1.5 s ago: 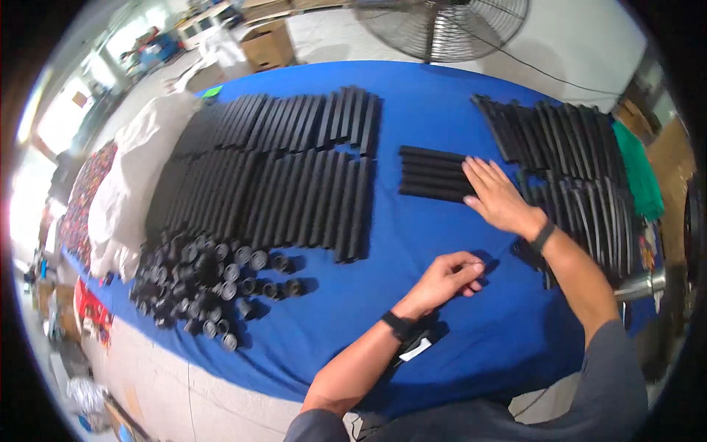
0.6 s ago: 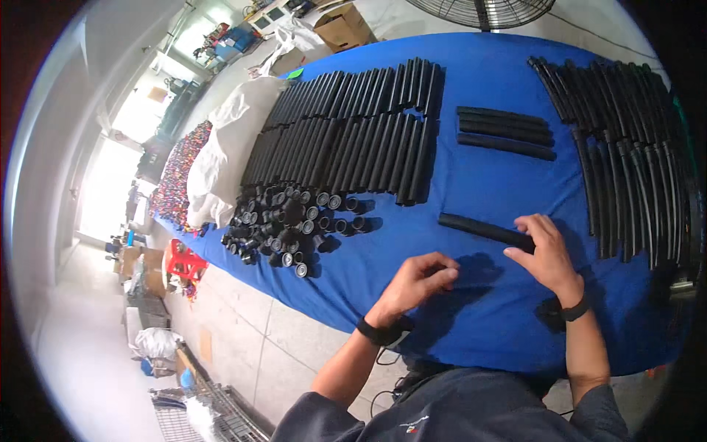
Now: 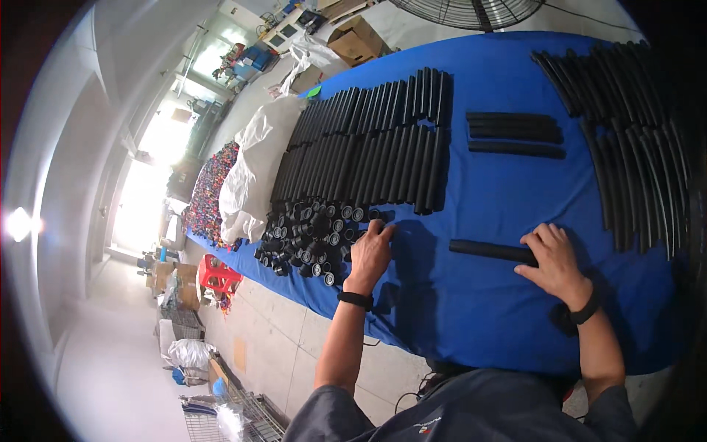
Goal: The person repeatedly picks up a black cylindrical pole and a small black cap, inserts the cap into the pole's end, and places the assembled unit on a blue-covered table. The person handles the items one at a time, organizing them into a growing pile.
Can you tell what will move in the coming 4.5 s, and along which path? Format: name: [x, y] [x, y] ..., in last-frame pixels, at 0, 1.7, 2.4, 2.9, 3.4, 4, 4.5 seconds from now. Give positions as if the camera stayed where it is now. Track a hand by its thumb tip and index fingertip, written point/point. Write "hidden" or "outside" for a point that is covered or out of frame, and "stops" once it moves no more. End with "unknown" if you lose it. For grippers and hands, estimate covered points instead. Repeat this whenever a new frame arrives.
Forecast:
black cylindrical pole: [497, 252] [535, 248] [591, 233] [544, 246] [540, 256] [541, 253] [547, 244]
left hand: [384, 239]/[393, 227] [517, 250]/[542, 227] [553, 259]/[559, 247] [536, 255]/[558, 224] [516, 253]/[543, 234] [514, 248]/[534, 231] [513, 216]/[536, 206]
right hand: [521, 270]/[526, 242] [551, 286]/[565, 254] [618, 250]/[628, 225] [560, 272]/[567, 249] [556, 285]/[576, 254] [560, 283]/[576, 246] [557, 278]/[570, 259]

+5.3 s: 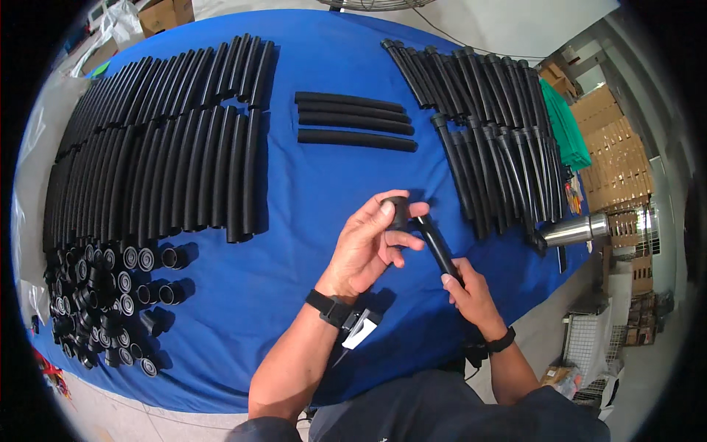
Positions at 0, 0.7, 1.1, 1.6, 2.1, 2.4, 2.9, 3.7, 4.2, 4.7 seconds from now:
black cylindrical pole: [441, 256] [444, 254] [441, 253] [398, 275] [390, 274] [391, 275] [402, 268] [383, 266] [383, 266] [386, 275]
small black cap: [397, 212] [398, 229] [379, 218] [363, 215] [359, 219] [359, 220] [358, 221] [342, 221] [342, 222] [348, 226]
left hand: [381, 199]/[406, 196] [379, 197]/[412, 207] [344, 189]/[384, 201] [325, 183]/[374, 196] [343, 185]/[365, 209] [345, 188]/[368, 211] [317, 176]/[367, 189] [319, 186]/[351, 209] [321, 181]/[350, 196] [340, 189]/[353, 200]
right hand: [444, 276]/[448, 271] [445, 274]/[448, 270] [448, 284]/[445, 270] [419, 303]/[401, 293] [409, 308]/[397, 281] [406, 310]/[401, 279] [421, 302]/[423, 268] [405, 312]/[410, 269] [414, 309]/[409, 282] [398, 318]/[404, 300]

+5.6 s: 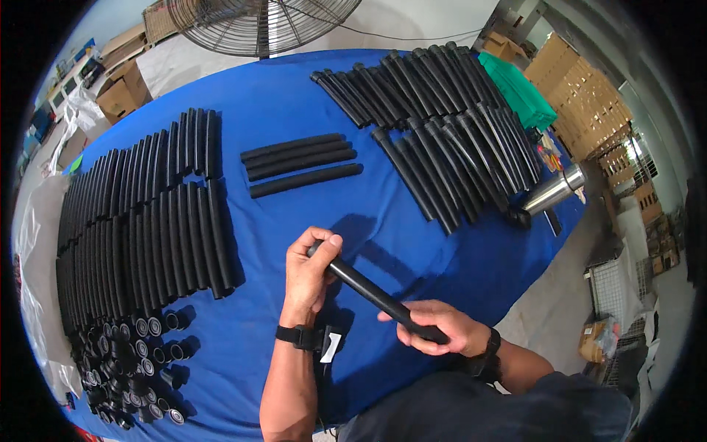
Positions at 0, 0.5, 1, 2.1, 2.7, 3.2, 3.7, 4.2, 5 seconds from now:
black cylindrical pole: [378, 296] [377, 289] [379, 276] [380, 280] [373, 275] [376, 271] [392, 281] [389, 293] [411, 81]
small black cap: [319, 251] [321, 250] [316, 247] [313, 244] [314, 239] [320, 236] [326, 244] [336, 251] [381, 40]
left hand: [337, 235]/[335, 243] [351, 241]/[346, 238] [337, 230]/[329, 225] [315, 227]/[316, 228] [314, 231]/[315, 224] [321, 233]/[318, 217] [326, 243]/[320, 231] [335, 257]/[330, 232] [336, 245]/[336, 225]
right hand: [411, 315]/[391, 315] [414, 321]/[395, 308] [411, 299]/[394, 287] [409, 282]/[383, 289] [401, 291]/[388, 297] [403, 288]/[390, 295] [410, 304]/[388, 310] [401, 324]/[404, 312] [418, 105]/[432, 100]

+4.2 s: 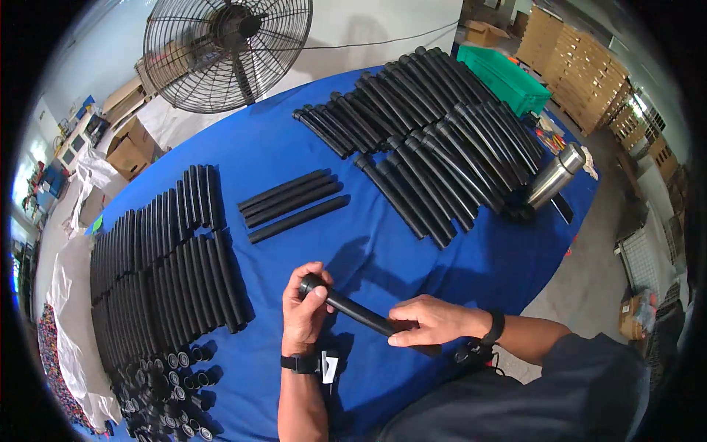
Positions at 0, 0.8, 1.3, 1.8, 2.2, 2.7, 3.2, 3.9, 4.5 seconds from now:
black cylindrical pole: [368, 318] [375, 102] [385, 101] [388, 98] [364, 112] hidden hidden hidden hidden
small black cap: [312, 286] [332, 73] [363, 77] [365, 76] [343, 91] hidden hidden hidden hidden
black cylindrical pole: [299, 218] [299, 218] [299, 218] [299, 218] [299, 218] [300, 221] [328, 262] [332, 270] [342, 273]
left hand: [322, 289]/[317, 266] [321, 278]/[324, 258] [324, 281]/[329, 265] [326, 281]/[330, 264] [327, 278]/[333, 265] [340, 260]/[347, 255] [338, 259]/[339, 242] [335, 257]/[339, 247] [336, 255]/[343, 248]
right hand: [392, 344]/[397, 331] [388, 125]/[403, 115] [388, 119]/[400, 116] [387, 122]/[399, 112] [343, 152]/[347, 145] [334, 220]/[330, 206] [367, 283]/[376, 263] [367, 293]/[373, 271] [487, 366]/[490, 364]

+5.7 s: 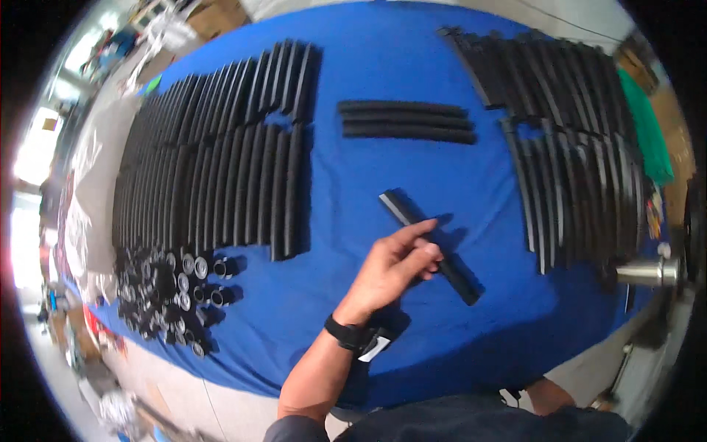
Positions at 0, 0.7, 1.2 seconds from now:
left hand: [431, 248]/[433, 224] [440, 262]/[434, 229] [446, 241]/[448, 212]
right hand: [486, 368]/[484, 364] [436, 399]/[437, 390] [448, 416]/[449, 411]

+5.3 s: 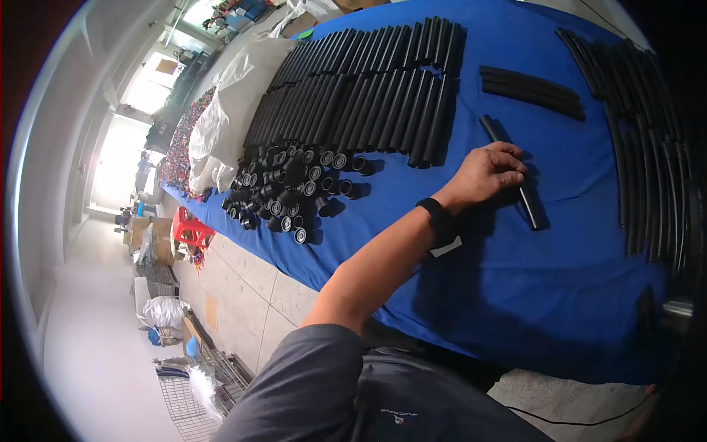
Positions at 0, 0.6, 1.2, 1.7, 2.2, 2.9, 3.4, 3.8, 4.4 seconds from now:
black cylindrical pole: [515, 172] [521, 170] [520, 170] [517, 174] [520, 187] [523, 183] stops
small black cap: [360, 165] [360, 165] [360, 165] [360, 165] [373, 168] [393, 174] [428, 206] [452, 222] [448, 221]
left hand: [521, 181]/[522, 170] [525, 179]/[526, 168] [529, 179]/[532, 168] [515, 163]/[523, 157] [372, 166]/[373, 153] [382, 169]/[394, 154] [417, 188]/[429, 186] [448, 209]/[448, 208] [449, 207]/[447, 207]

